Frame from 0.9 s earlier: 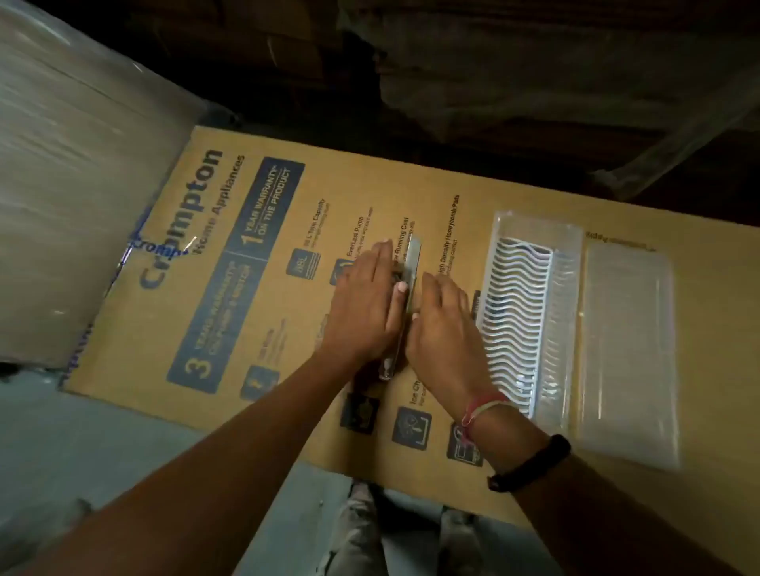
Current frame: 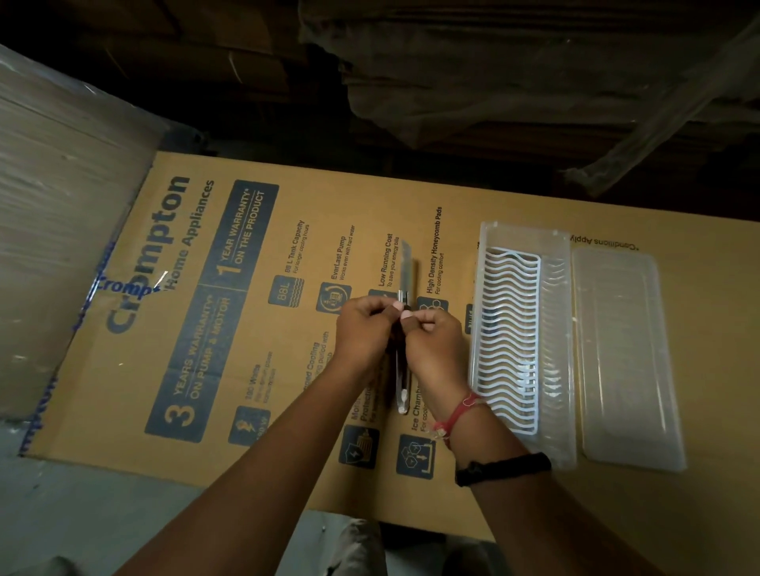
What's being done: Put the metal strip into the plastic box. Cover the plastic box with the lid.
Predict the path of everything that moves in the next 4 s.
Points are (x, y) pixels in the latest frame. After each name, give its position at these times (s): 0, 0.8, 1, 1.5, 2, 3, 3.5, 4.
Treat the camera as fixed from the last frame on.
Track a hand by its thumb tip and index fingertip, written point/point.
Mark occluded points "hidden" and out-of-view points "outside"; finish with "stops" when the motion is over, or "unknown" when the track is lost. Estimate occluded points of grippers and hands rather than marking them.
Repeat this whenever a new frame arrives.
metal strip (utility cutter): (404, 327) (430, 331) (441, 333) (485, 343) (523, 341) (514, 340) stops
translucent plastic lid: (626, 354) (626, 354) (626, 354) (626, 354) (626, 354) (626, 354) (627, 353) (665, 343)
left hand: (397, 308)/(410, 316) (420, 281)/(430, 288) (429, 276)/(438, 282) (479, 325)/(497, 308) (521, 336)/(516, 322) (491, 290)/(503, 284) (519, 297)/(528, 291) (508, 296)/(502, 279)
right hand: (406, 309)/(403, 319) (429, 337)/(435, 312) (437, 358)/(445, 312) (484, 376)/(493, 328) (508, 370)/(518, 346) (557, 338)/(567, 340) (567, 373)/(624, 343) (617, 347)/(696, 306)

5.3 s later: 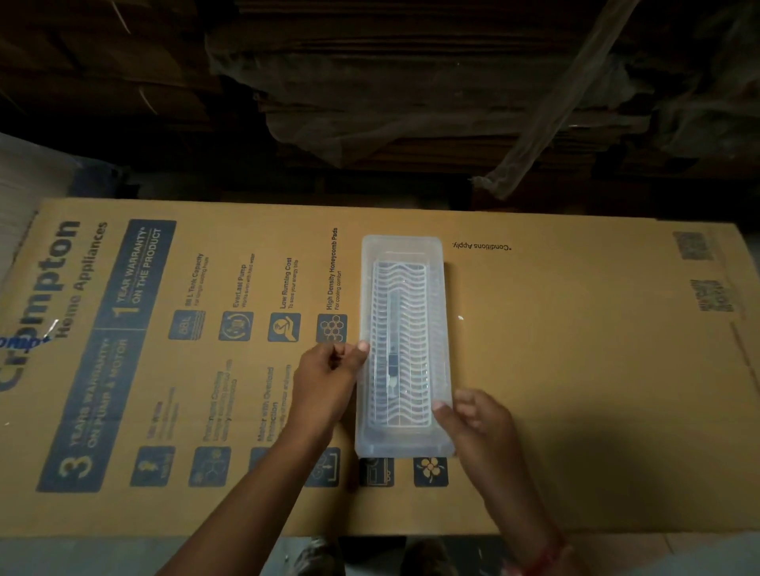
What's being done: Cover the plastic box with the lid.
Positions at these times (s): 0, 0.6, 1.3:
left hand: (364, 342)/(360, 367) (372, 417)/(357, 425) (385, 272)/(372, 233)
right hand: (433, 403)/(444, 391) (443, 422)/(445, 417) (401, 277)/(417, 240)

